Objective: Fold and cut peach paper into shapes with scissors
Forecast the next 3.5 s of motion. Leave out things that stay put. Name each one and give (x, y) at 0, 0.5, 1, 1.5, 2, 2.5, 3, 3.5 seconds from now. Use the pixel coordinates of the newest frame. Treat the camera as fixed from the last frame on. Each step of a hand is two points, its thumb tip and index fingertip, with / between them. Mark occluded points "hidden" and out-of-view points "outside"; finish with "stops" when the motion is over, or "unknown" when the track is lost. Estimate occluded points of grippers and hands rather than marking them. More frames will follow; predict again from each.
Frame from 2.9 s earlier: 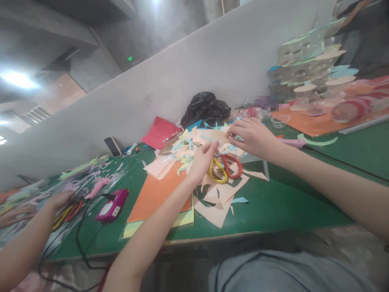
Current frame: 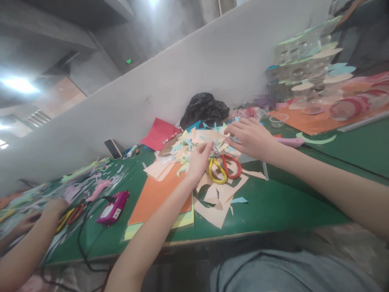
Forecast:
peach paper piece: (212, 136) (213, 137) (216, 139) (217, 145) (212, 141) (216, 141) (215, 140) (200, 138)
left hand: (212, 141)/(215, 150) (215, 142)/(219, 147) (204, 133)/(216, 144) (215, 144)/(216, 149) (211, 141)/(213, 141) (213, 139)/(211, 145) (212, 138)/(211, 145) (197, 134)/(195, 135)
right hand: (227, 138)/(227, 138) (227, 137)/(229, 139) (232, 135)/(233, 142) (230, 141)/(229, 149) (221, 140)/(224, 146) (221, 142)/(233, 145) (222, 141)/(231, 146) (217, 163)/(229, 162)

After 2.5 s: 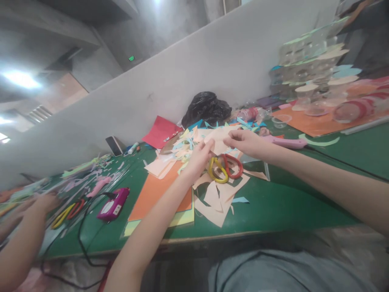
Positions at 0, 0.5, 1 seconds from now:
peach paper piece: (218, 140) (217, 139) (202, 137)
left hand: (215, 138)/(213, 144) (214, 137)/(213, 144) (199, 133)/(196, 133)
right hand: (223, 141)/(235, 144) (223, 140)/(233, 145) (218, 162)/(230, 162)

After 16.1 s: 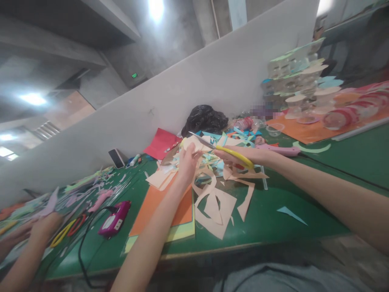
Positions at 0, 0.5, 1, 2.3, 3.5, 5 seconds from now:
peach paper piece: (193, 144) (193, 144) hidden (208, 149) (213, 153) (215, 156)
scissors with red and yellow handles: hidden hidden (221, 153) (226, 165) stops

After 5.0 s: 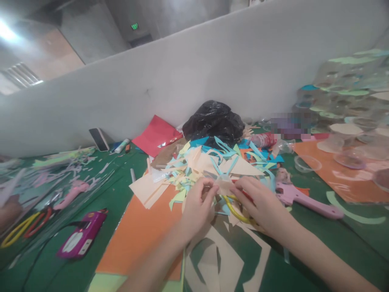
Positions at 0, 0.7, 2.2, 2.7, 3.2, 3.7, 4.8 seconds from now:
peach paper piece: (224, 187) (216, 188) (204, 188) hidden hidden hidden hidden
small clear plastic cup: (226, 185) (231, 192) (223, 224) (222, 228) stops
clear plastic ring lid: (306, 164) (306, 164) (306, 164) (304, 164) (302, 164) (232, 192) (214, 194)
left hand: (215, 187)/(213, 190) (215, 200)/(222, 199) (204, 195)/(215, 193) (201, 190)/(210, 189) (197, 185)/(205, 183) (229, 213)/(221, 191) (216, 197)/(210, 180)
right hand: (233, 188)/(238, 198) (227, 198)/(228, 181) (217, 233)/(218, 219) (290, 178)/(279, 175) (314, 168)/(304, 168) (254, 200)/(241, 199) (306, 200)/(285, 183)

